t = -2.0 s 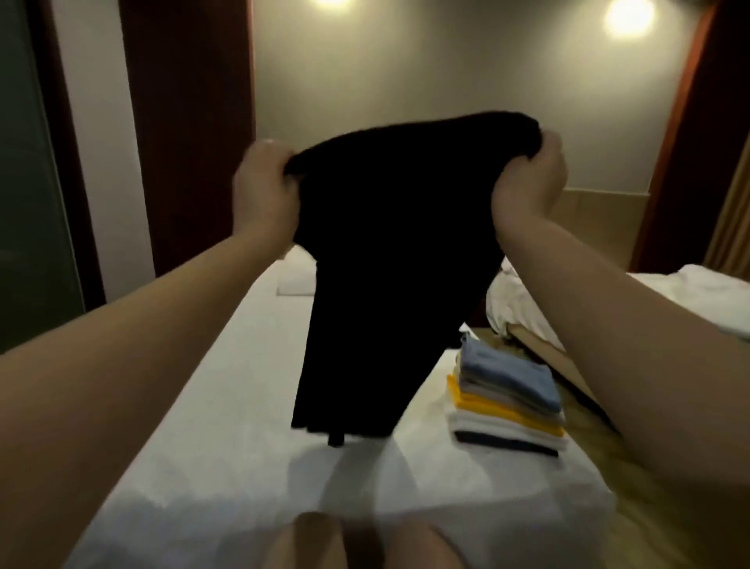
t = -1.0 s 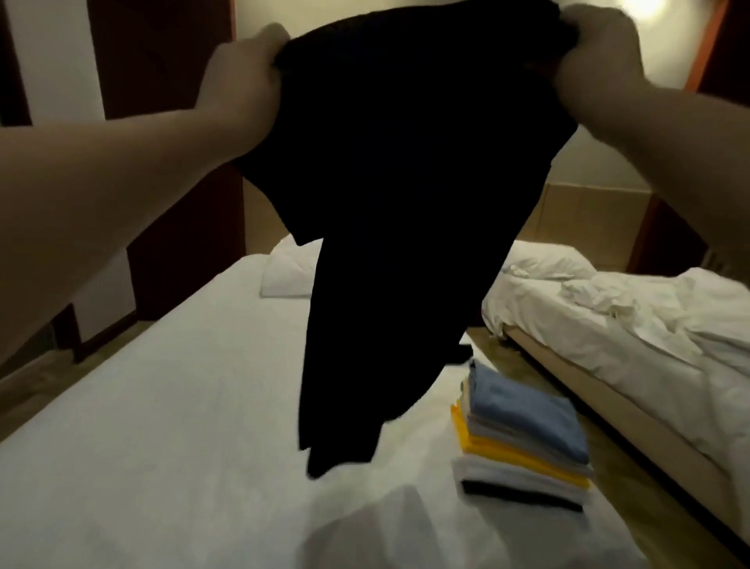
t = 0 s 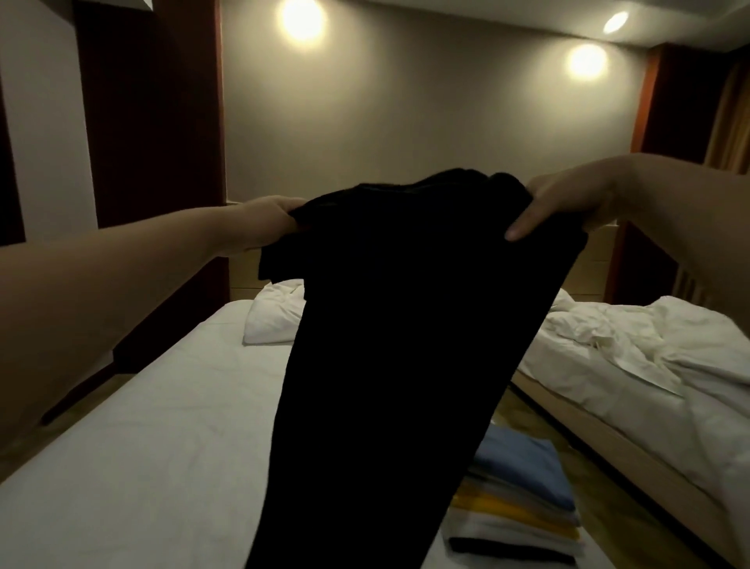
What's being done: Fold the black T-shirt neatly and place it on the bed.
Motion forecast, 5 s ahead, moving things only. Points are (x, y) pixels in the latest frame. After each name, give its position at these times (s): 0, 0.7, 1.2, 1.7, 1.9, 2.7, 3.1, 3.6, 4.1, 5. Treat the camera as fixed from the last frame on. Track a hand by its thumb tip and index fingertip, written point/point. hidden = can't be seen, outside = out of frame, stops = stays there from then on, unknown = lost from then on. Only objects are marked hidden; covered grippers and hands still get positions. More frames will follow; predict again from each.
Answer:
black T-shirt: (393, 364) (403, 366) (404, 371) (389, 379) (386, 380) (330, 328) outside outside outside outside
left hand: (308, 230)/(330, 226) (309, 242)/(333, 232) (312, 242)/(319, 244) (305, 223)/(303, 234) (300, 283)/(305, 288) (251, 341)/(270, 321) outside outside outside outside
right hand: (506, 253)/(497, 246) (543, 230)/(500, 217) (523, 174)/(526, 175) (468, 196)/(464, 176) (443, 254)/(419, 239) (429, 294)/(418, 280) outside outside outside outside

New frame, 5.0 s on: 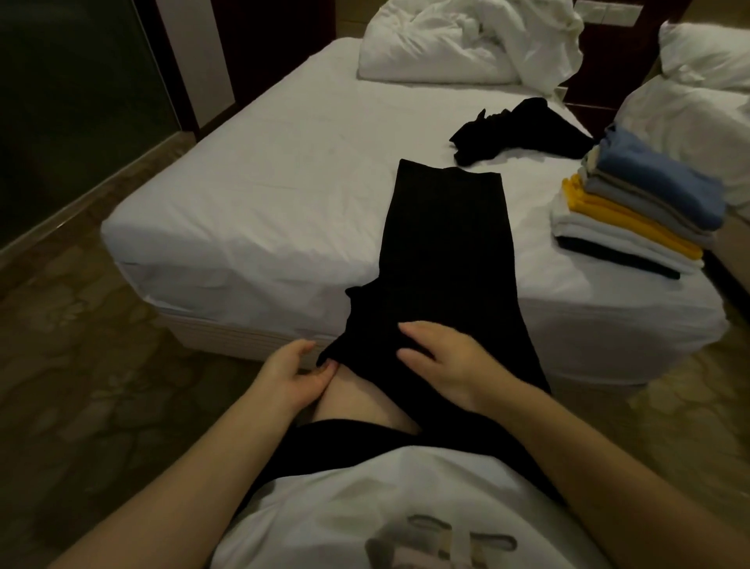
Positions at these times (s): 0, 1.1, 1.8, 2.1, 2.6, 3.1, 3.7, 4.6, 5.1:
black T-shirt: (445, 287) (454, 313) (485, 231) (488, 195) (440, 243) (444, 236) (445, 243) (448, 220) (453, 230)
left hand: (322, 341)/(331, 339) (372, 369)/(398, 360) (427, 236)/(441, 237) (446, 154)/(453, 157) (409, 182)/(417, 193) (432, 179)/(440, 187) (421, 185)/(441, 196) (423, 234)/(411, 223) (388, 266)/(388, 243)
right hand: (397, 349)/(396, 320) (491, 448)/(473, 409) (563, 266)/(576, 231) (565, 159)/(587, 138) (475, 188)/(481, 186) (488, 182)/(481, 181) (490, 185)/(483, 192) (495, 259)/(502, 250) (506, 287)/(521, 262)

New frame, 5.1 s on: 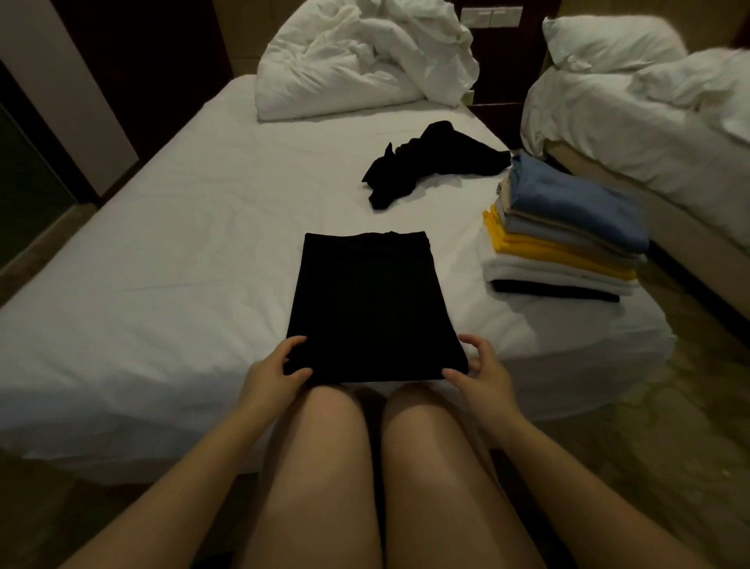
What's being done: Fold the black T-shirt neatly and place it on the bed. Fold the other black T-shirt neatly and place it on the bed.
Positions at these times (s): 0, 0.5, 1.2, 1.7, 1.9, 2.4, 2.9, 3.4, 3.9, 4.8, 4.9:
black T-shirt: (373, 311) (373, 345) (369, 327) (368, 305) (367, 315) (366, 313) (366, 309) (436, 230) (595, 185) (544, 226) (548, 227)
left hand: (308, 368)/(304, 337) (308, 429)/(317, 399) (282, 341)/(284, 332) (304, 253)/(303, 268) (305, 269)/(291, 272) (337, 287)/(328, 269) (336, 289)/(314, 270) (402, 202)/(387, 157) (574, 144)/(549, 116) (528, 189)/(527, 181) (535, 186)/(532, 176)
right hand: (445, 368)/(454, 338) (465, 413)/(460, 400) (478, 338)/(474, 330) (432, 251)/(430, 260) (425, 259)/(434, 259) (387, 277)/(399, 259) (398, 293)/(407, 265) (500, 219)/(508, 172) (670, 167)/(683, 137) (542, 188)/(538, 182) (547, 186)/(542, 180)

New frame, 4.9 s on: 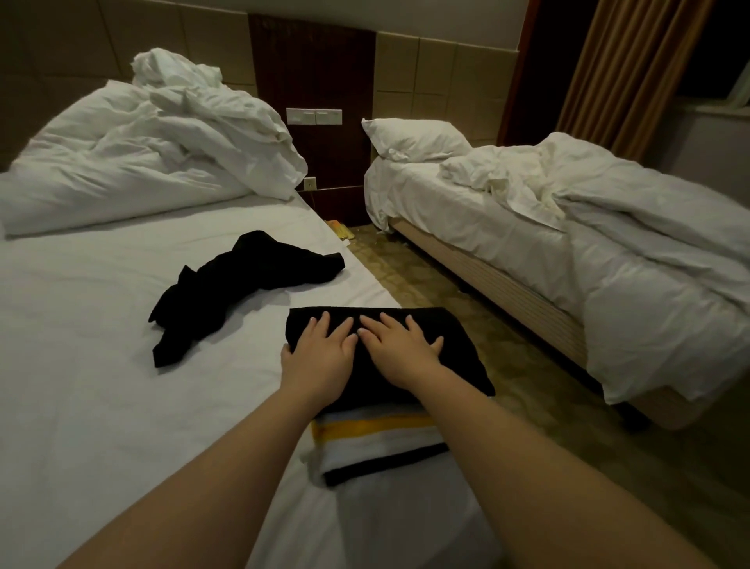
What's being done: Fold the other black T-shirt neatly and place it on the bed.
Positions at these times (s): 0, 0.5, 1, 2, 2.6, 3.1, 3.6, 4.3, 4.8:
black T-shirt: (384, 357) (413, 320) stops
black T-shirt with smiley face: (234, 279) (234, 279) (234, 279) (122, 397) (47, 549) (79, 552) (147, 514) outside outside
left hand: (350, 328)/(349, 309) (203, 328)/(187, 287) (139, 406)/(127, 376) outside outside outside (82, 568)/(89, 530) outside outside
right hand: (364, 326)/(361, 311) (242, 345)/(233, 324) (188, 390)/(212, 351) (114, 545)/(135, 454) outside outside/(124, 493) (199, 513)/(176, 538) outside/(258, 516) outside

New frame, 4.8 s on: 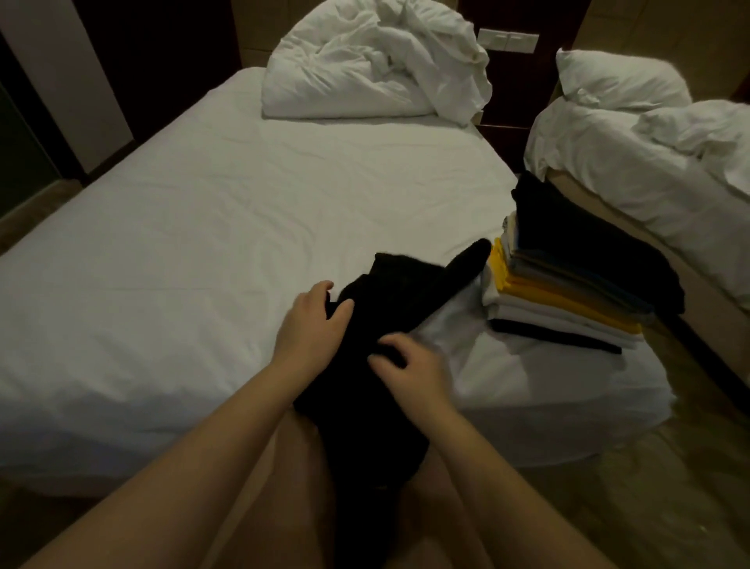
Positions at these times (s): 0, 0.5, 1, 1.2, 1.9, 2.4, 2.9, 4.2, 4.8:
black T-shirt with smiley face: (366, 358) (371, 357) (381, 397) (378, 354) (394, 388) (415, 437) (417, 457) outside outside
left hand: (347, 298)/(331, 281) (370, 336)/(345, 309) (386, 318)/(387, 329) (355, 222)/(340, 208) outside/(434, 55) (461, 72)/(476, 40) (525, 90)/(513, 83) unknown
right hand: (371, 349)/(371, 346) (423, 327)/(425, 319) (423, 310)/(414, 306) (422, 268)/(406, 254) unknown

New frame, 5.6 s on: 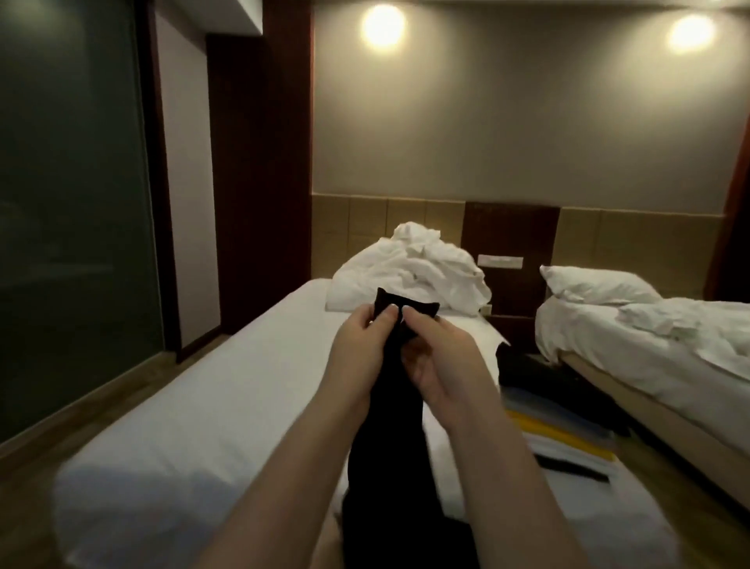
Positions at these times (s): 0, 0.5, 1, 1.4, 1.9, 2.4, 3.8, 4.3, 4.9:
black T-shirt with smiley face: (393, 458) (368, 526) (365, 505) (384, 501) (448, 519) (468, 479) (490, 369) (472, 336) (435, 319)
left hand: (394, 310)/(406, 312) (380, 334)/(398, 346) (402, 361)/(402, 367) (415, 387)/(415, 378) (492, 400)/(483, 384) (495, 338)/(481, 365) (411, 255)/(413, 267) (382, 210)/(382, 227) (360, 190)/(369, 198)
right hand: (398, 316)/(389, 311) (384, 332)/(384, 323) (385, 355)/(393, 341) (407, 389)/(409, 364) (478, 399)/(486, 388) (508, 343)/(520, 370) (550, 200)/(554, 191) (541, 168)/(550, 168) (551, 166)/(543, 160)

